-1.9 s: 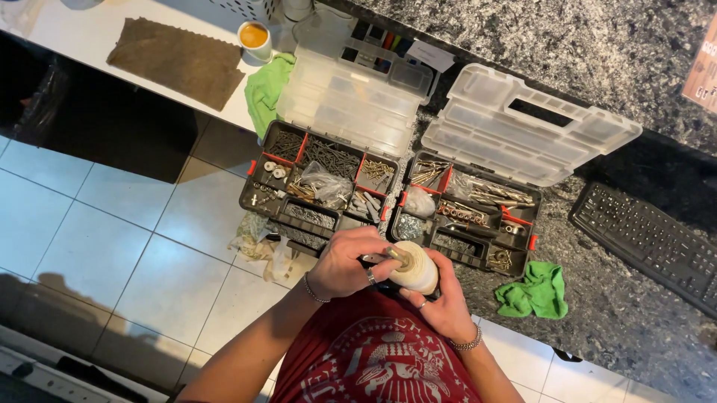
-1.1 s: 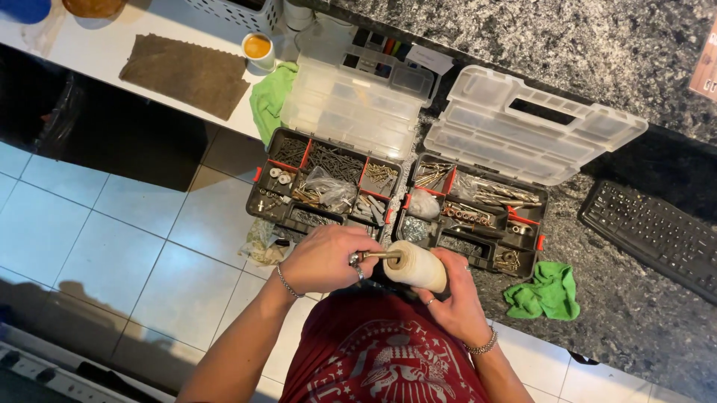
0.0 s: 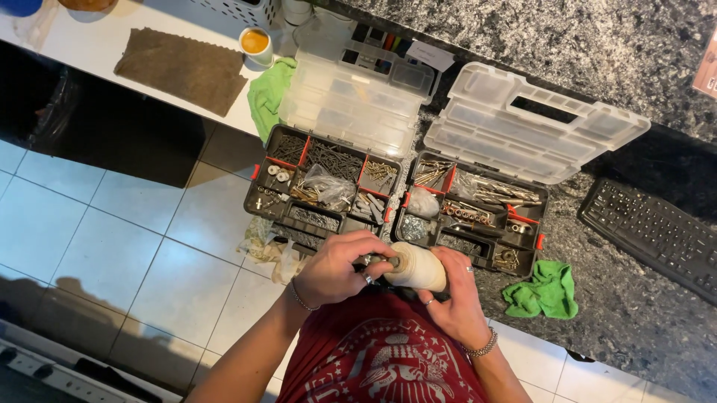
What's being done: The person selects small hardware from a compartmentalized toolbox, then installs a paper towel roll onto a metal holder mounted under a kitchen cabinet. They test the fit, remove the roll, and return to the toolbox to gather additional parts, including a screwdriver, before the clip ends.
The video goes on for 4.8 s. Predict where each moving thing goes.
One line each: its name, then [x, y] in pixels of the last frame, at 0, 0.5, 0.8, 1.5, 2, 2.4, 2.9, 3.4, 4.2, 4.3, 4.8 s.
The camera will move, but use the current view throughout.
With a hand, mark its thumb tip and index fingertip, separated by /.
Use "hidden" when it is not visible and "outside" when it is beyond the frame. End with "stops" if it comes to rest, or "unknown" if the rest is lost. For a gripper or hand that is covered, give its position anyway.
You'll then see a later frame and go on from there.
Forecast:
spool of white string: [417, 268] [421, 268] [420, 271] [413, 273] [403, 285] [407, 276] [413, 274] [420, 276] [416, 277] [417, 276] [404, 267]
brass-colored metal bolt: [387, 260] [390, 263] [388, 264] hidden hidden [330, 255] [255, 212] [288, 205] hidden hidden hidden
silver metal bolt: hidden hidden hidden hidden hidden hidden hidden hidden hidden [246, 203] [325, 230]
left hand: [390, 265]/[394, 257] [394, 268]/[397, 259] [390, 268]/[395, 259] [318, 239]/[322, 240] [372, 285]/[362, 279] [315, 255]/[318, 259] [252, 218]/[251, 213] [271, 206]/[276, 204] [250, 197]/[258, 196] [240, 189]/[250, 186] [317, 218]/[325, 221]
right hand: [418, 288]/[431, 253] [427, 287]/[440, 255] [420, 296]/[432, 257] [415, 298]/[425, 261] [411, 304]/[413, 269] [417, 298]/[420, 263] [418, 298]/[428, 261] [424, 301]/[434, 265] [421, 301]/[430, 266] [421, 300]/[431, 265] [407, 290]/[418, 254]

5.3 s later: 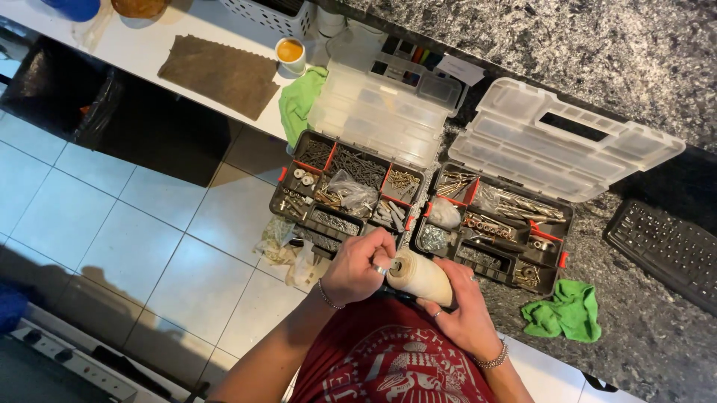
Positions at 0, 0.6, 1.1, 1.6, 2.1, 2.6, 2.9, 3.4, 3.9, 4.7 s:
spool of white string: [420, 278] [420, 278] [418, 283] [423, 284] [508, 331] [547, 322] [475, 271] [486, 271] [462, 225] [523, 225]
silver metal bolt: [392, 265] [389, 263] [389, 274] [370, 266] hidden hidden hidden hidden hidden hidden
left hand: [380, 259]/[388, 258] [383, 242]/[394, 245] [396, 257]/[381, 268] [381, 245]/[378, 255] unknown
right hand: [420, 302]/[432, 263] [419, 304]/[433, 264] [425, 305]/[432, 268] [438, 315]/[453, 272] [507, 351]/[499, 300] [559, 317]/[553, 302] [534, 322]/[563, 294] [521, 296]/[540, 263] [509, 367]/[508, 384] [497, 240]/[506, 235]

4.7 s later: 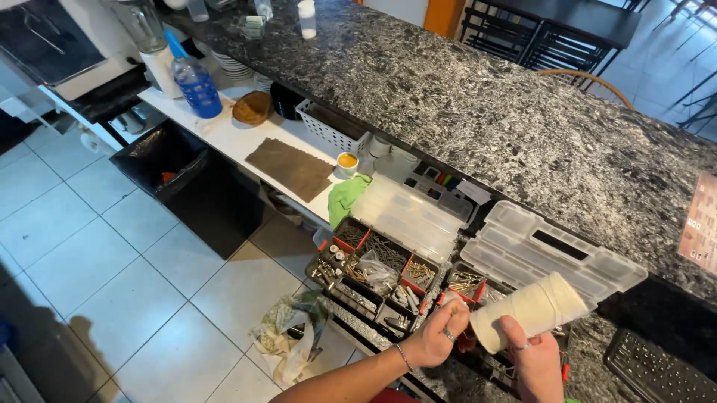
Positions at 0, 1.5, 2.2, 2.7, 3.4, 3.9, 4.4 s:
spool of white string: [527, 312] [464, 282] [479, 350] [440, 344] [500, 361] [519, 375] outside
left hand: [464, 313]/[465, 322] [424, 275]/[417, 309] [434, 337]/[441, 342] [523, 365]/[511, 392] unknown
right hand: [504, 321]/[512, 322] outside outside outside [530, 370]/[535, 360] [570, 389]/[569, 378] outside/[521, 393]

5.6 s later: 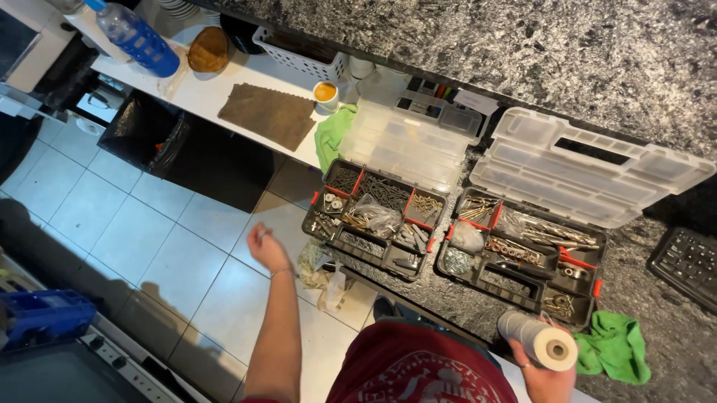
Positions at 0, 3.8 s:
left hand: [263, 227]/[261, 224] outside
right hand: [513, 343]/[549, 325] outside

